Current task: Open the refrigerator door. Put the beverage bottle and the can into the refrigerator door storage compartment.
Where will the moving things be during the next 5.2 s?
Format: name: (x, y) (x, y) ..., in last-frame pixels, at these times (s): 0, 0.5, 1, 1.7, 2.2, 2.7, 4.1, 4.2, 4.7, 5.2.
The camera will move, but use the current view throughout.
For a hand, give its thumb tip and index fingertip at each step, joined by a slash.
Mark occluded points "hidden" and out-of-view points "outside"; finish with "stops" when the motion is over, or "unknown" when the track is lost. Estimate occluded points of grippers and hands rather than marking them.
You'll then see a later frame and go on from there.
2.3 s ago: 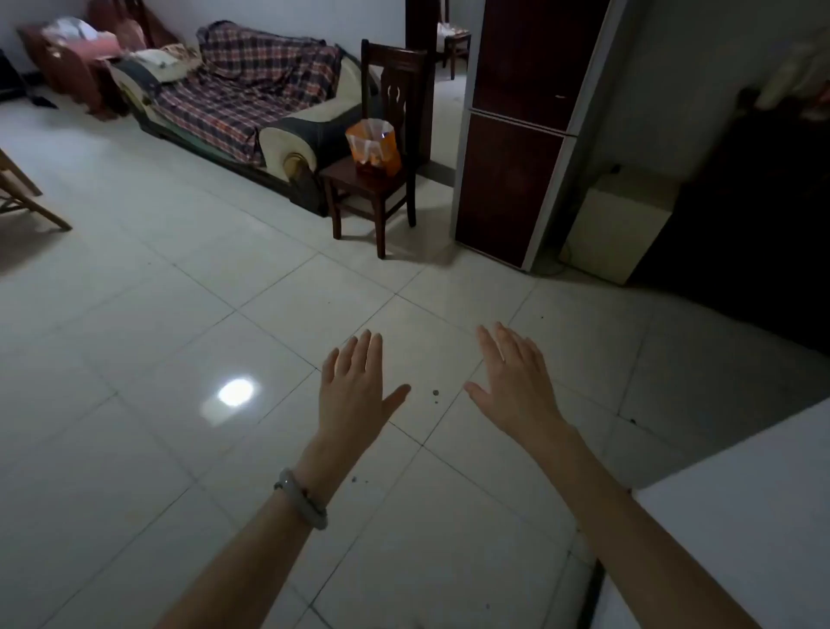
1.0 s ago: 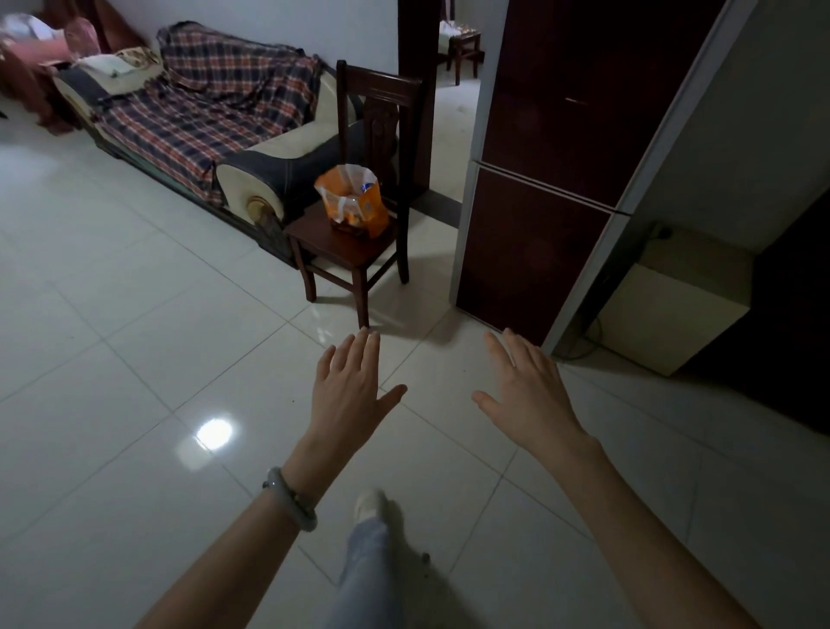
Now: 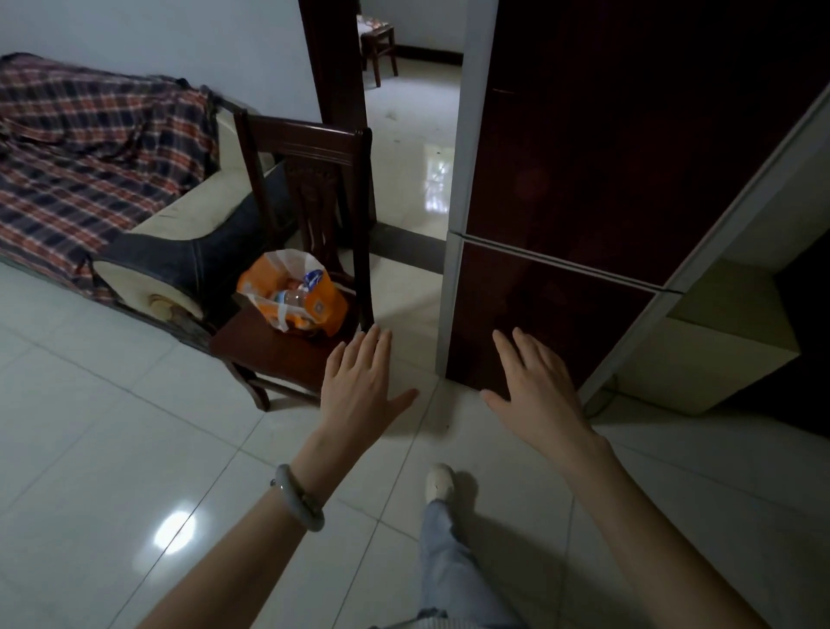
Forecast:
upper refrigerator door: (629, 136) (629, 136) (629, 136) outside outside outside outside outside outside outside
left hand: (421, 382)/(387, 319) (464, 236)/(436, 188) (480, 188)/(458, 144) (497, 35)/(477, 20) (492, 39)/(474, 28) (464, 68)/(461, 47) (767, 295)/(801, 221) (801, 264)/outside (766, 305)/(778, 282) (752, 373)/(763, 355)
right hand: (479, 385)/(499, 322) (485, 249)/(500, 206) (491, 187)/(507, 141) (508, 85)/(516, 1) (500, 66)/outside (500, 99)/(515, 22) outside outside outside outside

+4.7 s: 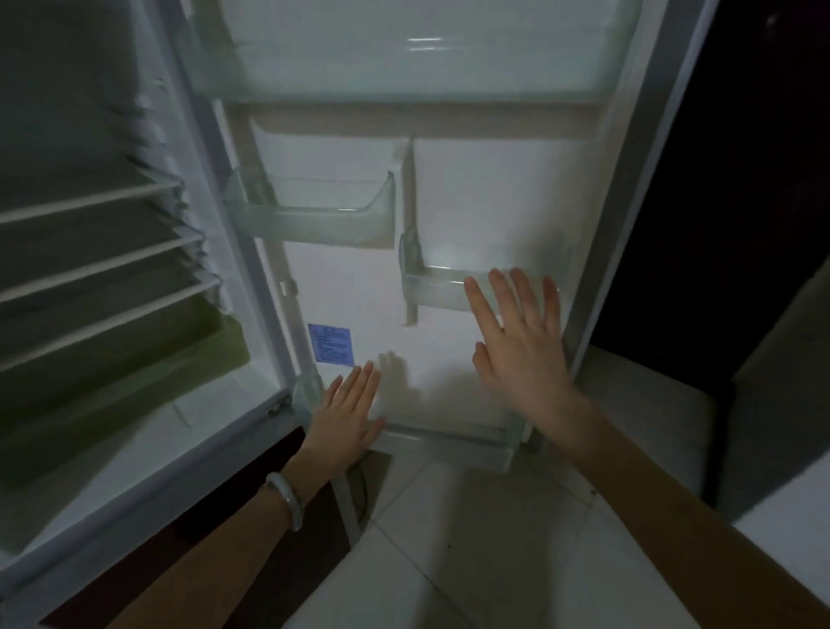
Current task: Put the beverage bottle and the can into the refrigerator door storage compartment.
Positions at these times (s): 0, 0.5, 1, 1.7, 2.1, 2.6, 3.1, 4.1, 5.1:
left hand: (382, 410)/(368, 381) (420, 443)/(408, 416) (426, 454)/(412, 410) outside/(68, 628) outside unknown
right hand: (489, 349)/(478, 282) (510, 302)/(498, 243) (505, 294)/(494, 235) (219, 598)/(148, 548) outside outside outside outside outside

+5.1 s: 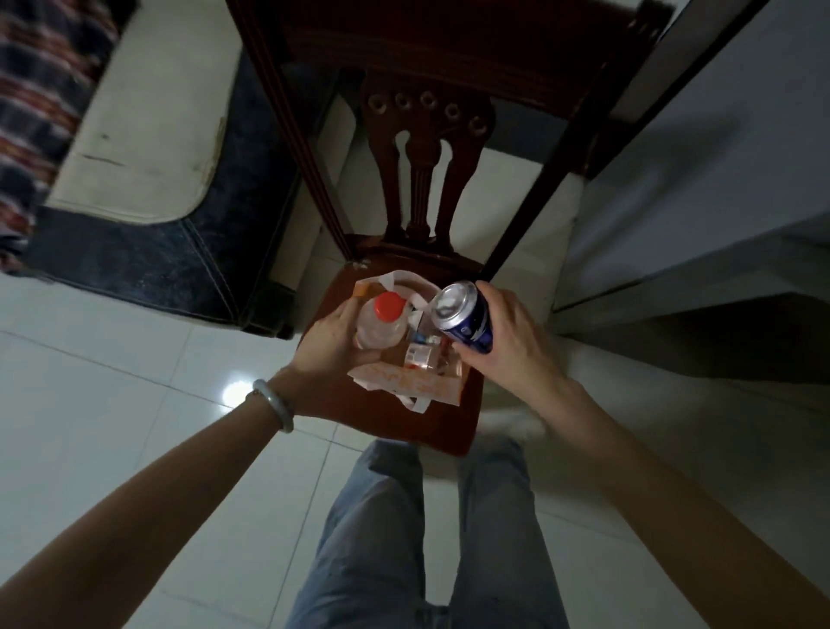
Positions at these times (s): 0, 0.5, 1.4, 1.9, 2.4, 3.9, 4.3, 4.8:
blue beverage can: (464, 318) (782, 386) outside outside outside hidden hidden hidden
red-capped clear bottle: (381, 324) (603, 353) outside outside outside outside stops
left hand: (394, 353)/(375, 296) (663, 421)/(622, 341) outside outside outside unknown
right hand: (454, 350)/(477, 286) (744, 422)/(824, 355) outside outside outside unknown

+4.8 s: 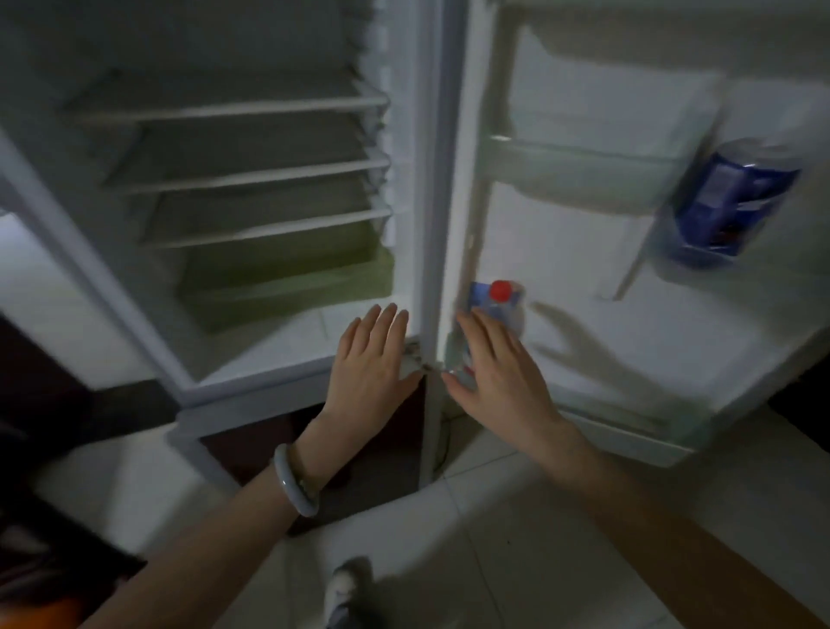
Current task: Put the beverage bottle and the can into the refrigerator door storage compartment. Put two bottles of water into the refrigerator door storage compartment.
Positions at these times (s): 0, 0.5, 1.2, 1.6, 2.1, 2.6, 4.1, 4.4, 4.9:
left hand: (412, 383)/(394, 323) (129, 519)/(70, 476) outside outside outside outside outside outside outside
right hand: (444, 377)/(462, 315) (148, 490)/(142, 421) outside outside outside outside outside outside outside

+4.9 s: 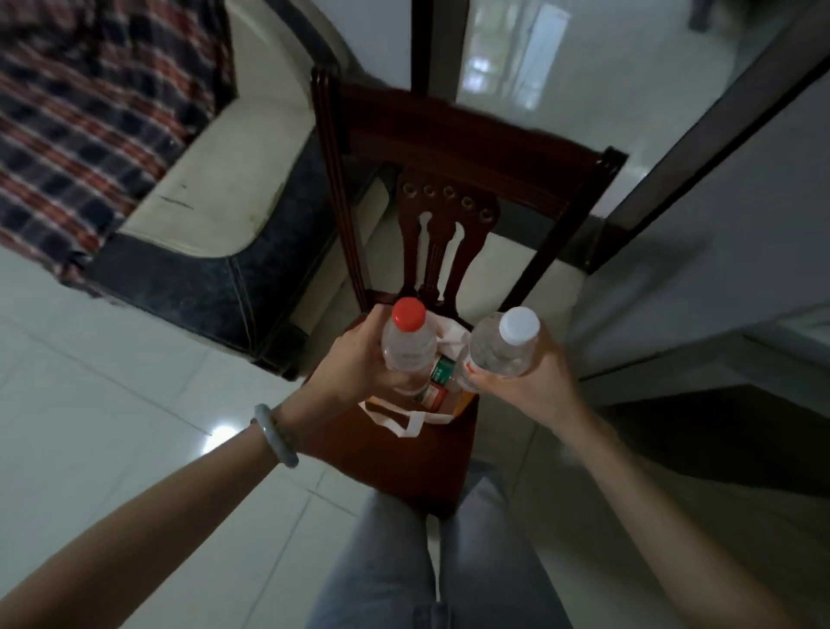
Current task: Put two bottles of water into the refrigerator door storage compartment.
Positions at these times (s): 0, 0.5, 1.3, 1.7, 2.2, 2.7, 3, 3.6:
red-capped clear bottle: (409, 348) (778, 459) hidden hidden outside outside outside outside
white-capped water bottle: (499, 348) outside hidden hidden outside outside outside hidden
left hand: (422, 375)/(410, 313) (746, 493)/(748, 361) outside outside outside outside outside outside
right hand: (470, 374)/(497, 325) (816, 525)/outside unknown

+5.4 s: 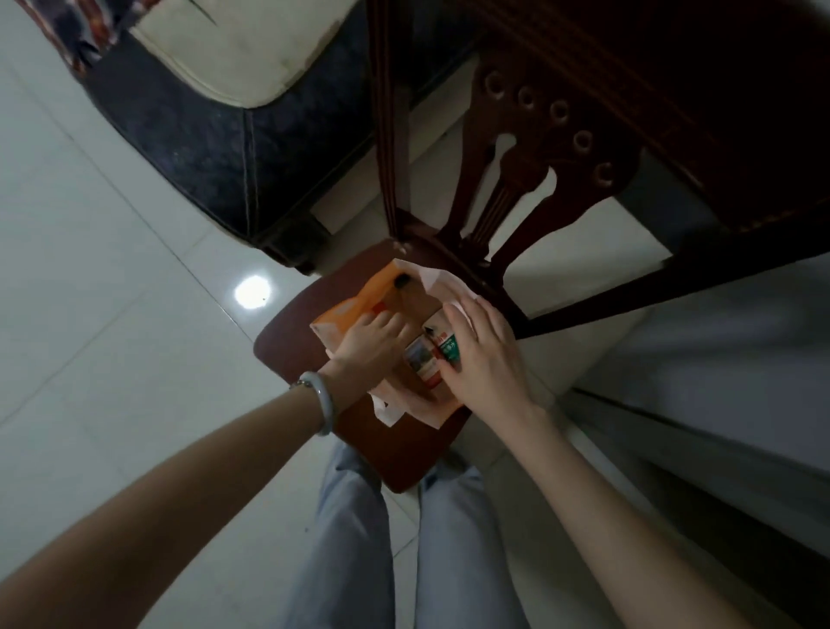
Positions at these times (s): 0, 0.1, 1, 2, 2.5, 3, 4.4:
red-capped clear bottle: (418, 357) (418, 357) (411, 356) (461, 291) (489, 270) (511, 277) outside
green-capped water bottle: (441, 338) (441, 338) (441, 338) (441, 338) (432, 332) (424, 327) outside
left hand: (390, 361)/(410, 322) (397, 346)/(411, 313) (396, 348)/(413, 325) (430, 342)/(421, 327) unknown
right hand: (441, 364)/(453, 306) (436, 357)/(450, 299) (427, 378)/(432, 328) (436, 351)/(478, 288) (460, 324)/(503, 276) (478, 331)/(524, 284) outside

